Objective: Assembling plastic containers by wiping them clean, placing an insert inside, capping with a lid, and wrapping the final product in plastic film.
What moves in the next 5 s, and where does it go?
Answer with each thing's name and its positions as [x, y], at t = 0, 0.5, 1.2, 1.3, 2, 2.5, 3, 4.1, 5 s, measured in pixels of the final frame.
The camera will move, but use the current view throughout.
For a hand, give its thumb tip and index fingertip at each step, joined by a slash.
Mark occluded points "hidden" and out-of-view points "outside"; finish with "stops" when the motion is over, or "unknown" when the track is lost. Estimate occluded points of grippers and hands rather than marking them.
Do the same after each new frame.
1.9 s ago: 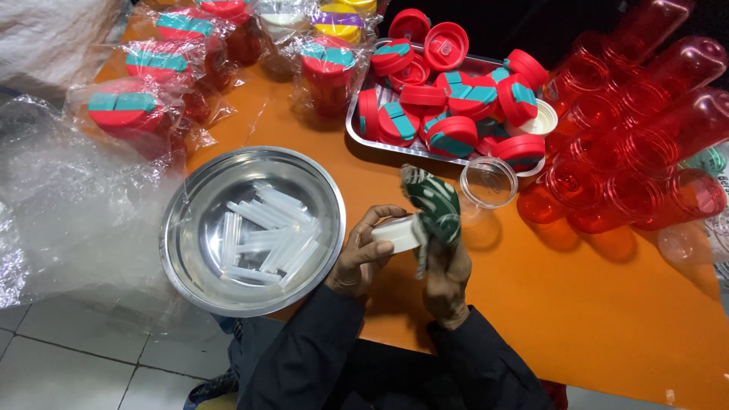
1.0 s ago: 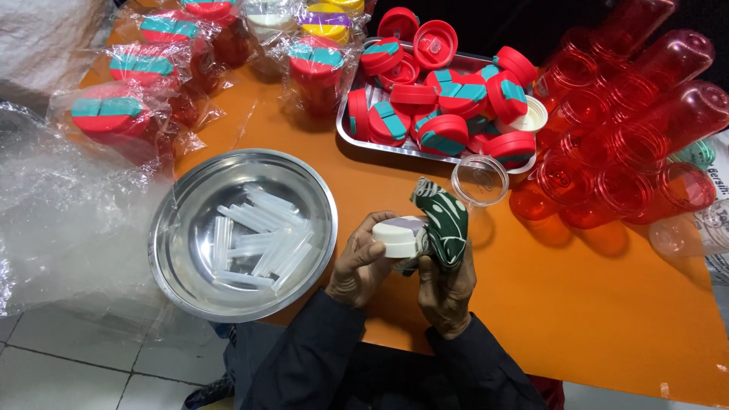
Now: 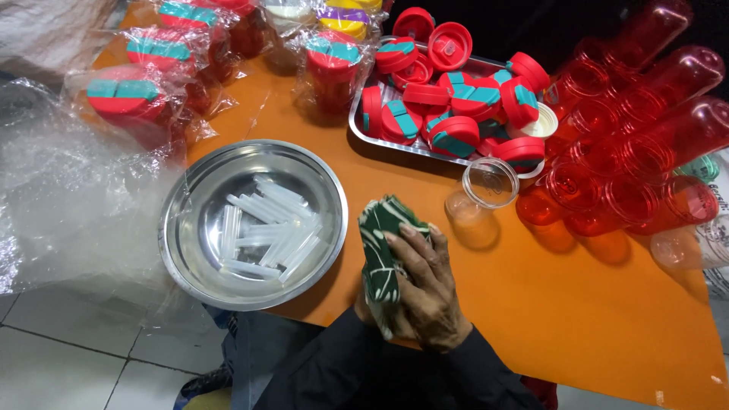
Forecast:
white lid with grey flap: hidden hidden hidden [418, 232] hidden hidden hidden [399, 245] [405, 238]
green leaf-print cloth: [387, 251] [411, 247] [385, 246] [386, 258] [393, 260] [379, 244] [410, 249] [446, 288] [511, 269]
left hand: [417, 242]/[425, 220] [370, 240]/[410, 213] [376, 219]/[418, 222] [369, 216]/[407, 217] [371, 214]/[414, 218] [382, 223]/[404, 239] [409, 234]/[424, 260] [390, 219]/[395, 224] [428, 245]/[402, 220]
right hand: [406, 272]/[407, 262] [426, 251]/[422, 222] [390, 278]/[392, 250] [383, 297]/[392, 278] [402, 294]/[402, 265] [372, 290]/[380, 259] [419, 249]/[408, 236] [465, 284]/[460, 272] [456, 260]/[456, 244]

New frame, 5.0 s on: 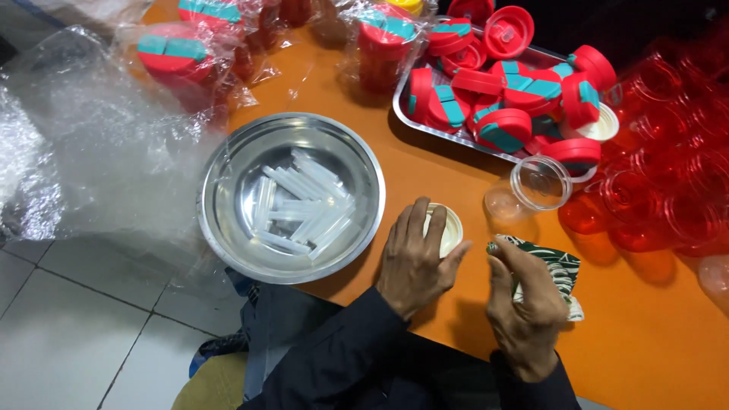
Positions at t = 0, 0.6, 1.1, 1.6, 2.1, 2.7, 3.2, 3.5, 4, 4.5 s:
white lid with grey flap: [440, 229] [439, 233] [439, 233] [439, 233] [443, 210] [435, 196] stops
translucent plastic straw: hidden hidden hidden [418, 164] [464, 187] [454, 187] [451, 188] [449, 188] [448, 186] [457, 193]
left hand: [468, 239]/[444, 210] [324, 231]/[321, 218] [327, 232]/[324, 214] [381, 222]/[353, 183] [449, 236]/[435, 186] [437, 205]/[438, 197] stops
right hand: [496, 258]/[499, 241] [356, 219]/[335, 210] [355, 211]/[347, 211] [417, 181]/[414, 164] [448, 192]/[450, 182] [443, 194]/[443, 188] [441, 197]/[439, 190] [441, 198]/[440, 190] [442, 193]/[444, 193] [438, 194]/[441, 181]

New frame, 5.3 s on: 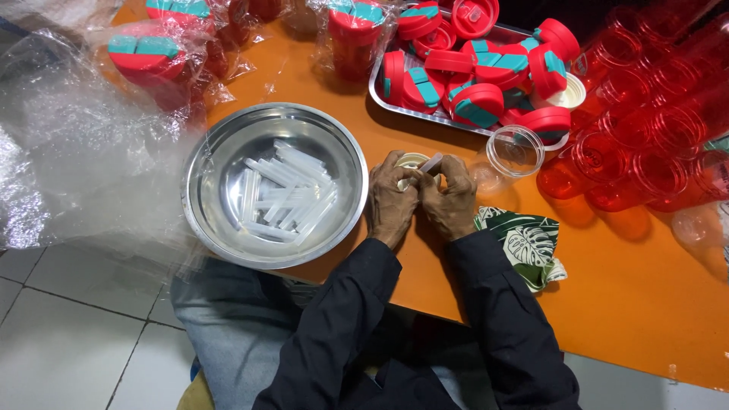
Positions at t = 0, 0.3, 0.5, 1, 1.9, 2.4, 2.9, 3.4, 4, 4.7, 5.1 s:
white lid with grey flap: [413, 173] [413, 173] [413, 176] [414, 178] [416, 178] [415, 175] [416, 178] [417, 181] [422, 182] [425, 180] [425, 190]
clear plastic bottle: [507, 161] [507, 161] [507, 161] [507, 161] [507, 161] [507, 161] [507, 161] [507, 161] [507, 161] [514, 161] [461, 162]
translucent plastic straw: [428, 166] [427, 166] [424, 167] [428, 169] [429, 171] [428, 170] [426, 172] [428, 175] [428, 177] [424, 174] [408, 190]
left hand: [417, 181]/[420, 179] [416, 182]/[418, 179] [417, 182]/[417, 179] [424, 180]/[420, 179] [424, 181]/[419, 184] [417, 183]/[416, 185] [425, 182]/[417, 182] [435, 187]/[415, 180] [432, 208]/[408, 159] [445, 204]/[405, 157] [460, 220]/[396, 159]
right hand: [417, 169]/[423, 171] [416, 172]/[423, 171] [423, 176]/[429, 152] [417, 174]/[416, 162] [423, 177]/[423, 171] [422, 173]/[423, 171] [416, 176]/[423, 163] [423, 187]/[438, 171] [443, 184]/[443, 171] [476, 167]/[547, 137] [438, 175]/[481, 136]

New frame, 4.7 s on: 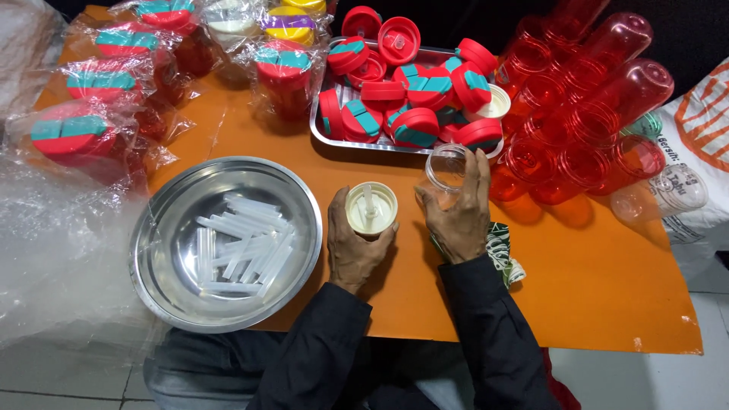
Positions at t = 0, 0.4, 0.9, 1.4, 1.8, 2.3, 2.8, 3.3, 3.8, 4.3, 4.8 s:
white lid with grey flap: [371, 207] [367, 222] [382, 227] [478, 227] [444, 168] [400, 171] [398, 175] stops
clear plastic bottle: [448, 177] [399, 186] [386, 190] [386, 190] [386, 190] [385, 195] [381, 200] stops
translucent plastic straw: [369, 202] [350, 225] [331, 209] [423, 200] [399, 178] hidden hidden hidden hidden hidden hidden
left hand: [394, 226]/[347, 188] [404, 245]/[332, 198] [366, 252]/[365, 208] [419, 255]/[420, 215] [424, 212]/[352, 156] [418, 190]/[373, 152] [422, 201]/[378, 160] stops
right hand: [416, 187]/[472, 150] [382, 201]/[412, 160] [411, 292]/[440, 208] [427, 257]/[512, 188] [424, 214]/[446, 126] [401, 204]/[381, 137] [394, 210]/[381, 140] [390, 214]/[379, 139] [393, 198]/[402, 152] [405, 202]/[374, 153] [401, 209]/[373, 142]

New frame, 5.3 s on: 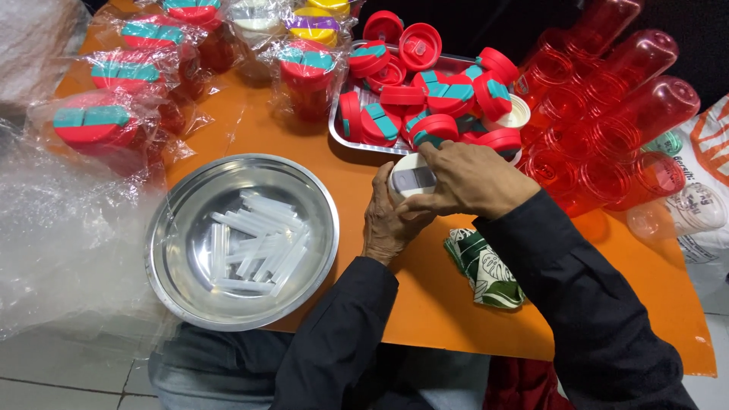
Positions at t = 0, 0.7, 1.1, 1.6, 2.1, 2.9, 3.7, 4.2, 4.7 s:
white lid with grey flap: [415, 179] [415, 182] [413, 182] [415, 182] [414, 182] [419, 178] [424, 160] stops
clear plastic bottle: [403, 203] [404, 207] [402, 207] [404, 208] [403, 208] [414, 207] [404, 186] stops
left hand: [436, 209]/[391, 165] [441, 206]/[389, 162] [435, 210]/[388, 163] [439, 209]/[387, 163] [438, 213]/[387, 164] [418, 216]/[393, 167] [396, 235]/[381, 200] [336, 353]/[322, 342] [76, 309]/[26, 292]
right hand: [404, 207]/[431, 165] [421, 216]/[396, 138] [411, 216]/[400, 124] [412, 223]/[402, 127] [410, 222]/[410, 131] [406, 210]/[437, 185] [404, 224]/[420, 227] [306, 254]/[308, 236] [108, 191]/[134, 177]

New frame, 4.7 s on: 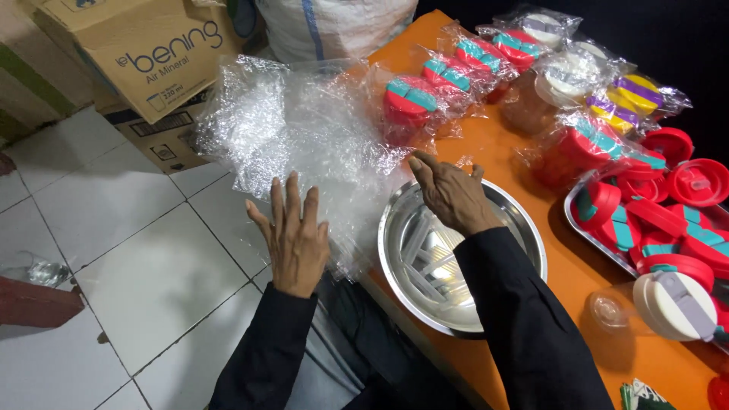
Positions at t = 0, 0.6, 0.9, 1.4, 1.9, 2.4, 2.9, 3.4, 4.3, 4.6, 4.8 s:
clear plastic bag: hidden [368, 168] [404, 168] [446, 163] [504, 147] [534, 162] [502, 215] [560, 352] [617, 400] outside [609, 386]
left hand: [322, 221]/[316, 193] [328, 200]/[331, 191] [332, 201]/[333, 185] [327, 215]/[338, 184] [332, 228]/[341, 178] [412, 190]/[440, 186] [492, 219]/[493, 197] [544, 310]/[554, 290] [619, 346]/[630, 324] [638, 357]/[648, 337] [636, 361]/[632, 279]
right hand: [409, 161]/[411, 156] [429, 154]/[443, 132] [466, 149]/[467, 143] [524, 151]/[522, 146] [610, 152]/[608, 144] [602, 211]/[592, 197] [476, 372]/[498, 338] [628, 307]/[626, 286] [679, 362]/[659, 342] [680, 368]/[662, 354] [677, 370]/[683, 365]

